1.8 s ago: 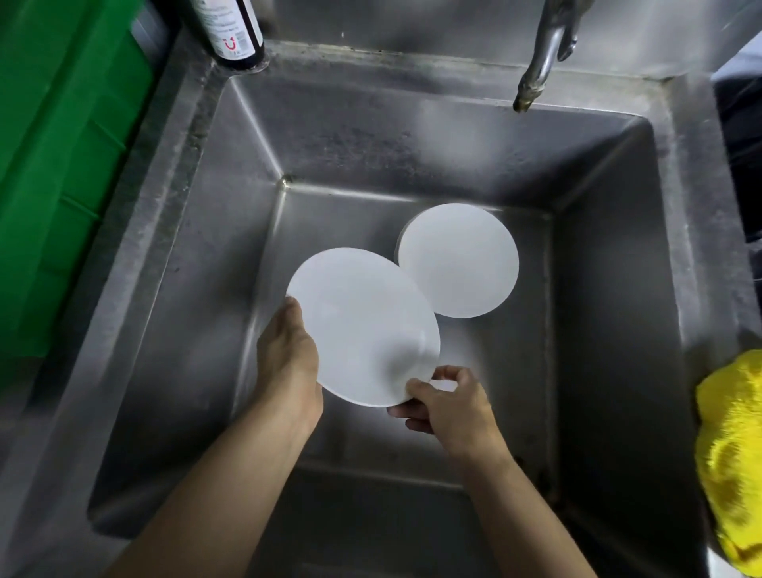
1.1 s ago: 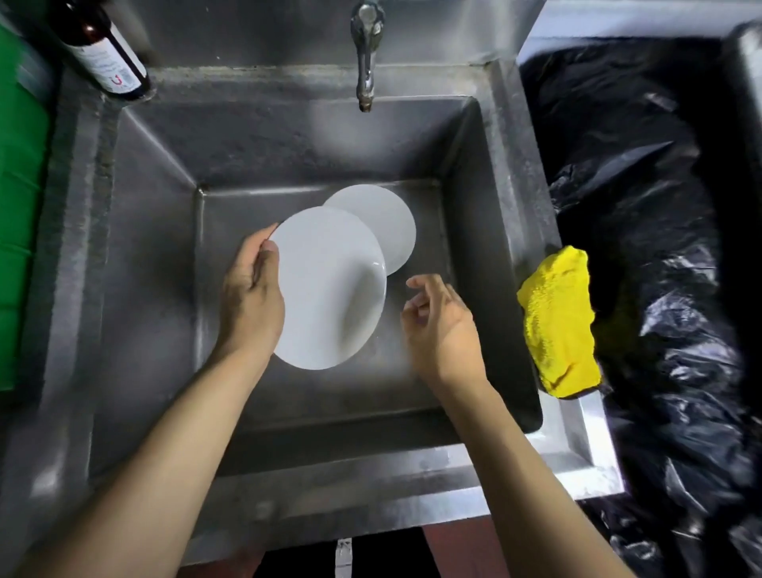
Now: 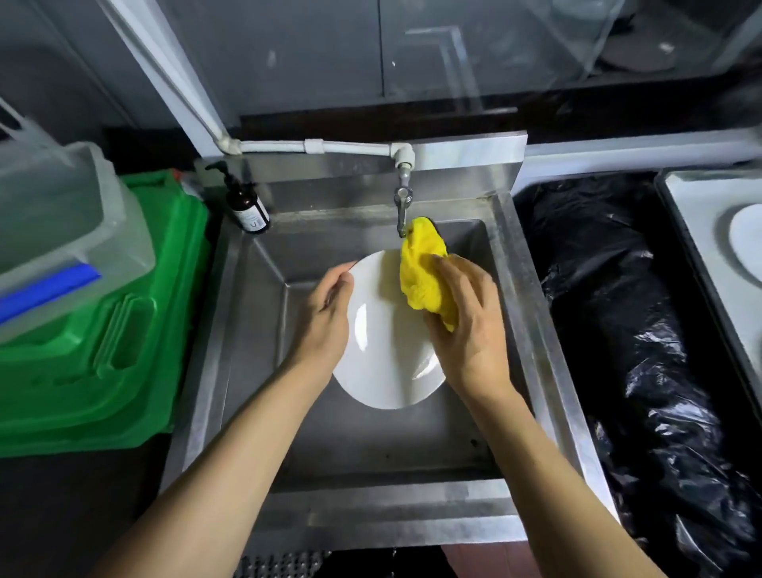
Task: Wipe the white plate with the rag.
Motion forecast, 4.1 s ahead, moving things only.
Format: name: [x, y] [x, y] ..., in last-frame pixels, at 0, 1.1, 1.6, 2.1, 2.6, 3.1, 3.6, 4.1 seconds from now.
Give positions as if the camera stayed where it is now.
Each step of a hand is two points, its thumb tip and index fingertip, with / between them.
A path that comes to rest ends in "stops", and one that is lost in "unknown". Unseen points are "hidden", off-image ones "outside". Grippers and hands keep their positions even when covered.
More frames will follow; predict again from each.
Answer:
white plate: [388, 334] [378, 245] [374, 242] [331, 235] [349, 235] [339, 234] [357, 279] [363, 259]
yellow rag with black trim: [426, 269] [349, 240] [346, 232] [404, 206] [340, 309] [427, 259] [374, 198] [344, 247]
left hand: [347, 277]/[364, 267] [288, 212]/[294, 195] [282, 201]/[292, 178] [242, 183]/[256, 168] [252, 190]/[263, 172] [239, 183]/[259, 165] [283, 204]/[294, 188] [271, 207]/[277, 194]
right hand: [427, 313]/[438, 262] [311, 282]/[314, 221] [307, 275]/[311, 213] [393, 257]/[396, 206] [313, 359]/[312, 299] [414, 300]/[433, 249] [344, 240]/[348, 186] [315, 288]/[309, 231]

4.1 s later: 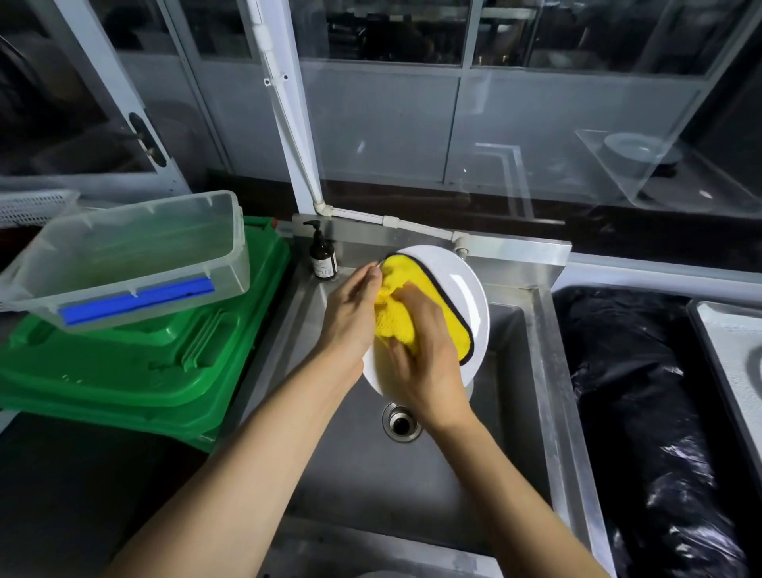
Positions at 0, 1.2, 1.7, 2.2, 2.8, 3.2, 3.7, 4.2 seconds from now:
white plate: [435, 319] [408, 320] [411, 298] [410, 286] [436, 308] [439, 302] [440, 313] [429, 331]
yellow rag with black trim: [418, 307] [451, 275] [412, 351] [420, 340] [510, 357] [516, 368] [526, 341] [462, 255]
left hand: [378, 269]/[384, 261] [362, 261]/[363, 252] [347, 254]/[352, 250] [373, 239]/[375, 248] [379, 282]/[382, 290] [374, 261]/[392, 265] [380, 261]/[394, 263] [408, 270]/[418, 265]
right hand: [393, 334]/[399, 291] [430, 303]/[436, 264] [384, 398]/[404, 344] [416, 356]/[423, 319] [482, 327]/[493, 296] [498, 332]/[500, 311] [546, 319]/[538, 308] [442, 288]/[442, 249]

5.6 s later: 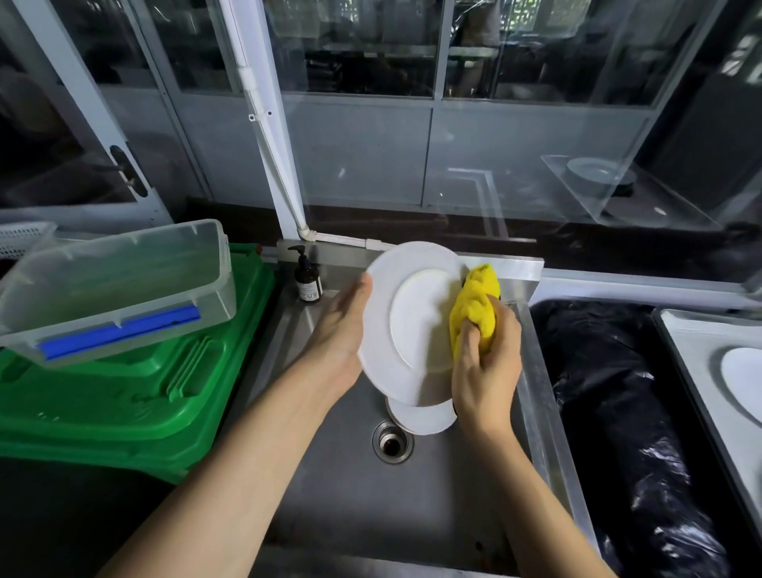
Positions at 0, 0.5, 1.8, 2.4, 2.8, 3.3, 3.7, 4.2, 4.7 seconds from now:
white plate: [417, 323] [405, 332] [402, 304] [416, 285] [427, 307] [429, 325] [398, 317] [403, 299] [429, 352]
yellow rag with black trim: [475, 305] [442, 296] [471, 315] [401, 338] [404, 278] [410, 298] [457, 294] [439, 379] [532, 431]
left hand: [371, 276]/[381, 278] [370, 281]/[381, 285] [343, 250]/[350, 253] [355, 251]/[360, 255] [367, 269]/[386, 272] [366, 290]/[381, 286] [341, 271]/[350, 272] [350, 262]/[356, 265] [385, 310]/[382, 312]
right hand: [470, 324]/[474, 296] [427, 321]/[438, 287] [480, 318]/[482, 299] [373, 377]/[370, 334] [379, 300]/[382, 265] [382, 322]/[388, 285] [466, 283]/[463, 271] [441, 385]/[436, 372] [518, 442]/[530, 420]

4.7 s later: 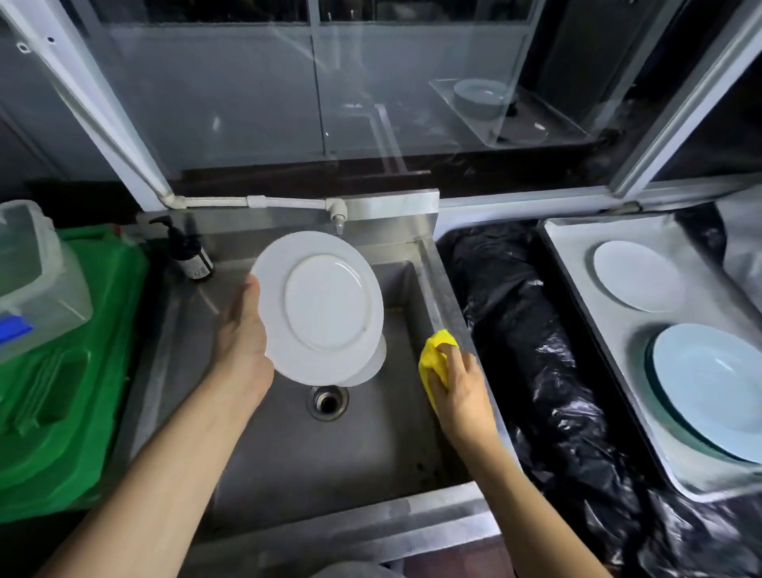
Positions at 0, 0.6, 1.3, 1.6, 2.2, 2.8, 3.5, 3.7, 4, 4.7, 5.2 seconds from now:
white plate: [317, 309] [359, 330] [370, 332] [372, 338] [390, 354] [479, 333] [609, 305] [628, 294] [633, 285] [625, 282] [625, 277]
yellow rag with black trim: [437, 361] [464, 378] [468, 385] stops
left hand: [254, 274]/[255, 276] [315, 291]/[316, 289] [411, 357]/[415, 342] [413, 383]/[405, 359] [332, 333]/[332, 310] [432, 301]/[444, 281] [588, 273]/[595, 260] [612, 263]/[618, 252] [618, 262]/[618, 253] [631, 265]/[619, 257] [633, 266]/[637, 259]
right hand: [428, 374]/[436, 350] [462, 397]/[464, 362] [433, 315]/[426, 336] [435, 340]/[435, 355] [456, 346]/[451, 337] [569, 328]/[553, 327] [707, 295]/[698, 285] [714, 282]/[717, 280] [712, 269]/[711, 269] [700, 265]/[691, 267] [696, 263]/[688, 257]

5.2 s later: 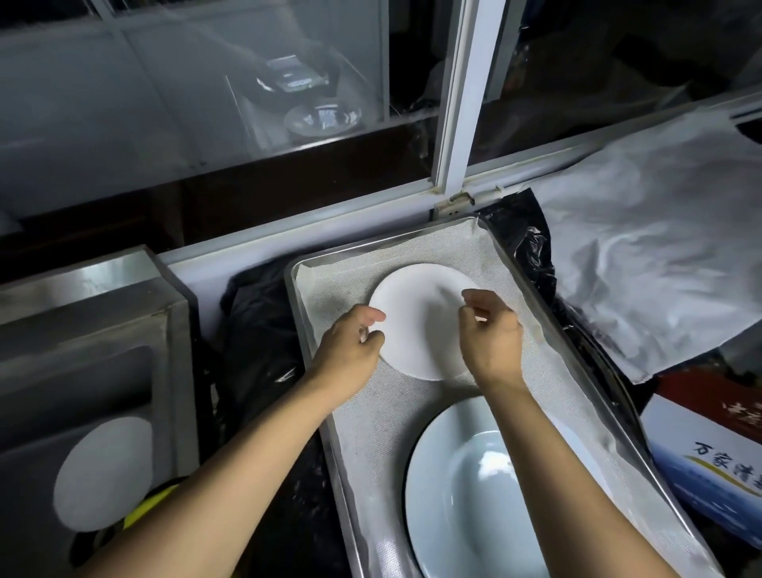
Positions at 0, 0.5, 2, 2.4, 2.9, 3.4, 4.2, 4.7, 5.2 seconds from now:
white plate: [104, 473] [104, 473] [104, 473] [104, 473] [107, 473] [102, 475] outside outside outside
left hand: [376, 334]/[385, 319] [280, 391]/[297, 365] outside outside [51, 514]/[50, 487] [39, 518]/[45, 490] outside outside outside
right hand: [470, 308]/[464, 297] [363, 354]/[351, 340] outside [82, 509]/[82, 498] [153, 465]/[149, 456] [153, 462]/[153, 450] [18, 520]/[38, 511] [15, 551]/[35, 539] outside

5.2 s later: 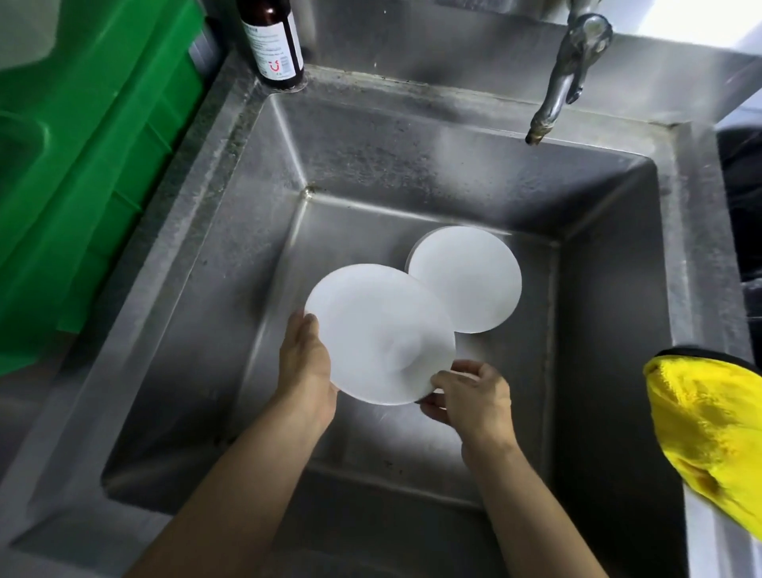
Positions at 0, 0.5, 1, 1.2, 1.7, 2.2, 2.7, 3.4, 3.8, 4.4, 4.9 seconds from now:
white plate: [380, 334] [402, 347] [482, 360] [504, 361] [563, 374] outside hidden hidden hidden hidden hidden
yellow rag with black trim: [707, 435] [707, 435] [707, 435] [684, 415] [694, 343] [636, 179] [585, 252] [700, 109] [700, 81] [637, 178] [562, 291]
left hand: [311, 315]/[316, 304] [361, 302]/[375, 282] [420, 289]/[436, 271] [429, 278]/[446, 259] [453, 248]/[487, 226] [558, 106]/[597, 81] unknown
right hand: [439, 382]/[450, 369] [471, 378]/[469, 361] [648, 401]/[681, 358] [659, 427]/[719, 392] [730, 378]/outside [605, 227]/[700, 48] [585, 339]/[629, 138] [731, 99]/outside [737, 42]/outside [748, 266]/outside unknown

